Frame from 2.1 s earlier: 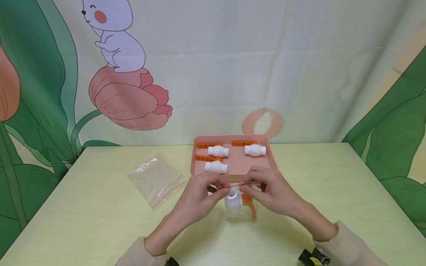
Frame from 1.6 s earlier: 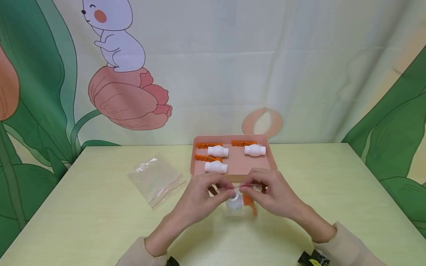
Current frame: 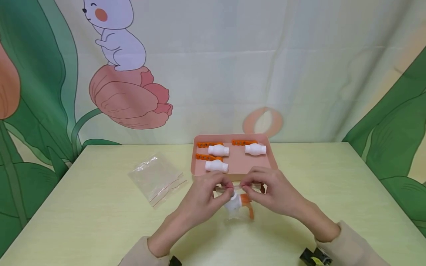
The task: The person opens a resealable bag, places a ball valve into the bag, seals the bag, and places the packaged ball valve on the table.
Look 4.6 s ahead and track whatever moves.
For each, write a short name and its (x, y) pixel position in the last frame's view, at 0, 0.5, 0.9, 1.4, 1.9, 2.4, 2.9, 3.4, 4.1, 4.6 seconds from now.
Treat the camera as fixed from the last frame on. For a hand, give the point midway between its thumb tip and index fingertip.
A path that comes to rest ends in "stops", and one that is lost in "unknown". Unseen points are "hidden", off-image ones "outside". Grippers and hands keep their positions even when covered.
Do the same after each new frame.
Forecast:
white and orange ball valve in a clear zip bag: (237, 202) (237, 202) (238, 205) (237, 198) (236, 190) (239, 187) (241, 189) (245, 192) (269, 185) (292, 183)
left hand: (225, 184) (226, 184) (225, 183) (218, 178) (216, 174) (218, 173) (221, 173) (224, 174) (217, 181) (208, 182)
right hand: (236, 182) (238, 183) (242, 181) (242, 179) (235, 181) (230, 184) (236, 184) (239, 188) (259, 184) (279, 184)

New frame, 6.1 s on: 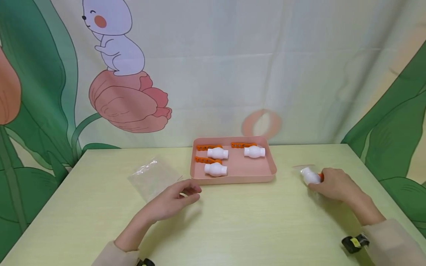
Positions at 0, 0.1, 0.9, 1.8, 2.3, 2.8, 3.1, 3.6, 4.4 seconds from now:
white and orange ball valve in a clear zip bag: (312, 177) (313, 176) (322, 171) (325, 173) stops
left hand: (197, 187) (197, 187) (189, 182) (172, 180) (174, 185) (166, 186) (165, 184) (167, 182) (174, 181)
right hand: (299, 179) (300, 179) (307, 170) (290, 170) (284, 170) (281, 174) (278, 175) (276, 177) (270, 180)

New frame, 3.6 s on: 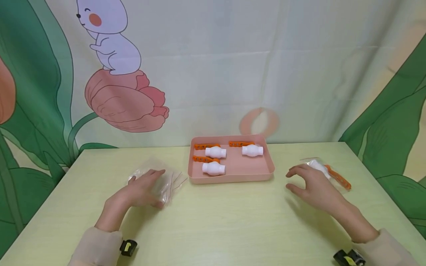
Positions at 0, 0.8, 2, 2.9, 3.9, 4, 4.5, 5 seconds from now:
clear resealable bag: (152, 185) (157, 186) (181, 192) (210, 199) (216, 202) (216, 202) (219, 202) (221, 201)
left hand: (165, 182) (171, 181) (193, 185) (217, 193) (222, 195) (222, 195) (222, 196) (217, 195)
right hand: (274, 176) (268, 179) (249, 187) (226, 194) (225, 197) (225, 197) (225, 195) (228, 194)

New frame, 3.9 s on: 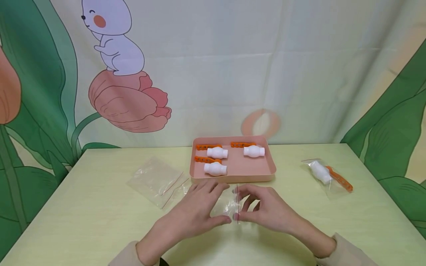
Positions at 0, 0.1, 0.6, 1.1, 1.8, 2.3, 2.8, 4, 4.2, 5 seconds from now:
clear resealable bag: (218, 202) (218, 202) (221, 203) (223, 201) (223, 201) (225, 202) (226, 201) (227, 196) (226, 195) (222, 196)
left hand: (223, 196) (223, 196) (223, 196) (218, 195) (217, 195) (218, 195) (219, 195) (213, 191) (214, 189) (209, 189)
right hand: (226, 198) (227, 197) (227, 196) (230, 194) (235, 191) (234, 189) stops

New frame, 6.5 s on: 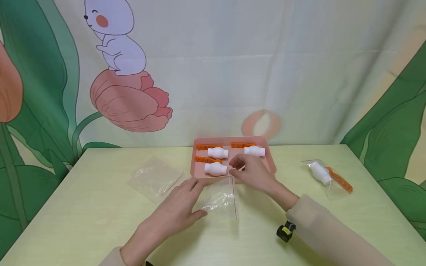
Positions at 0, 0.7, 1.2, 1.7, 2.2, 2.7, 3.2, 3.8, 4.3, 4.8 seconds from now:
clear resealable bag: (215, 197) (216, 199) (216, 199) (215, 199) (215, 199) (211, 194) (205, 190) (202, 186) (204, 187) (209, 191)
white ball valve with orange handle: (215, 168) (215, 168) (215, 168) (217, 167) (221, 164) (231, 161) (242, 163) (253, 173) (255, 182) (251, 186)
left hand: (205, 190) (206, 191) (205, 192) (205, 192) (204, 192) (200, 189) (196, 185) (193, 183) (195, 182) (199, 186)
right hand: (223, 164) (216, 164) (216, 165) (219, 163) (222, 158) (232, 156) (243, 158) (254, 167) (255, 173) (251, 176)

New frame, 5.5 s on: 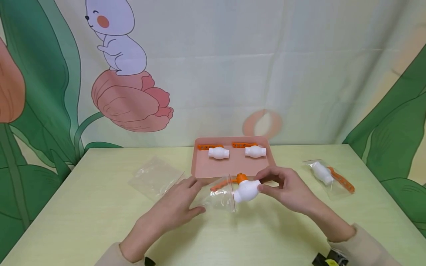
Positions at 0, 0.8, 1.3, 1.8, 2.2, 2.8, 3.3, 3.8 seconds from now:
clear resealable bag: (214, 194) (216, 196) (219, 196) (222, 196) (222, 196) (223, 197) stops
white ball valve with orange handle: (246, 189) (238, 193) (234, 195) (230, 198) stops
left hand: (205, 188) (211, 190) (218, 188) (221, 188) (219, 190) (217, 190) (218, 189) (222, 190)
right hand: (247, 178) (241, 183) (238, 186) (234, 187) stops

